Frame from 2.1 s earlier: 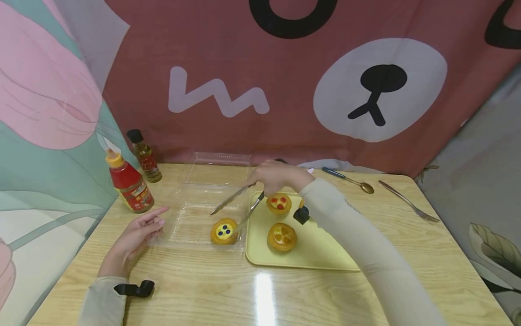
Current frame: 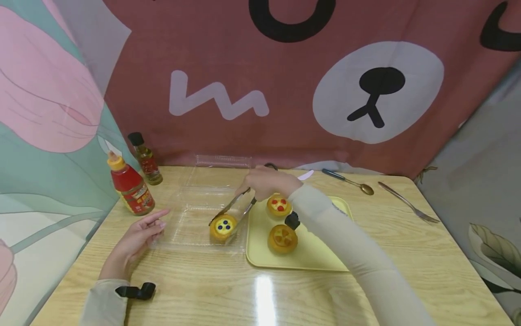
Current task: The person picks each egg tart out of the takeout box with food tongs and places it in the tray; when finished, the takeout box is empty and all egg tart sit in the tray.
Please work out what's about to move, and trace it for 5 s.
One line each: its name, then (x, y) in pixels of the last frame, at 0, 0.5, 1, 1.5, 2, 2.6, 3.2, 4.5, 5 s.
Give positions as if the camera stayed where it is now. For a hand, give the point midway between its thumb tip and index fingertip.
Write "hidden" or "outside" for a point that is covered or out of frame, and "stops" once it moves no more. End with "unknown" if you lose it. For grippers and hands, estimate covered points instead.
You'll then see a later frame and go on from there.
metal food tongs with black handle: (246, 198) (263, 185) (311, 189) (359, 212) (360, 226) (358, 228) (363, 227) (381, 230) (381, 232)
egg tart with blueberries: (223, 227) (235, 209) (280, 208) (321, 226) (323, 238) stops
right hand: (250, 194) (268, 181) (316, 187) (361, 210) (365, 223) (363, 227) (370, 226) (388, 227) (386, 229)

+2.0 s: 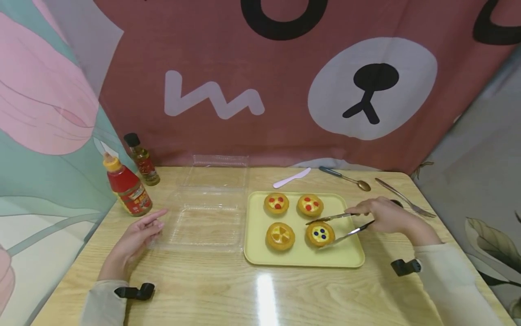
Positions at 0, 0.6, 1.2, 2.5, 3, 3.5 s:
metal food tongs with black handle: (356, 223) (354, 224) (359, 223) (377, 226) stops
right hand: (361, 220) (359, 223) (366, 222) (384, 223) stops

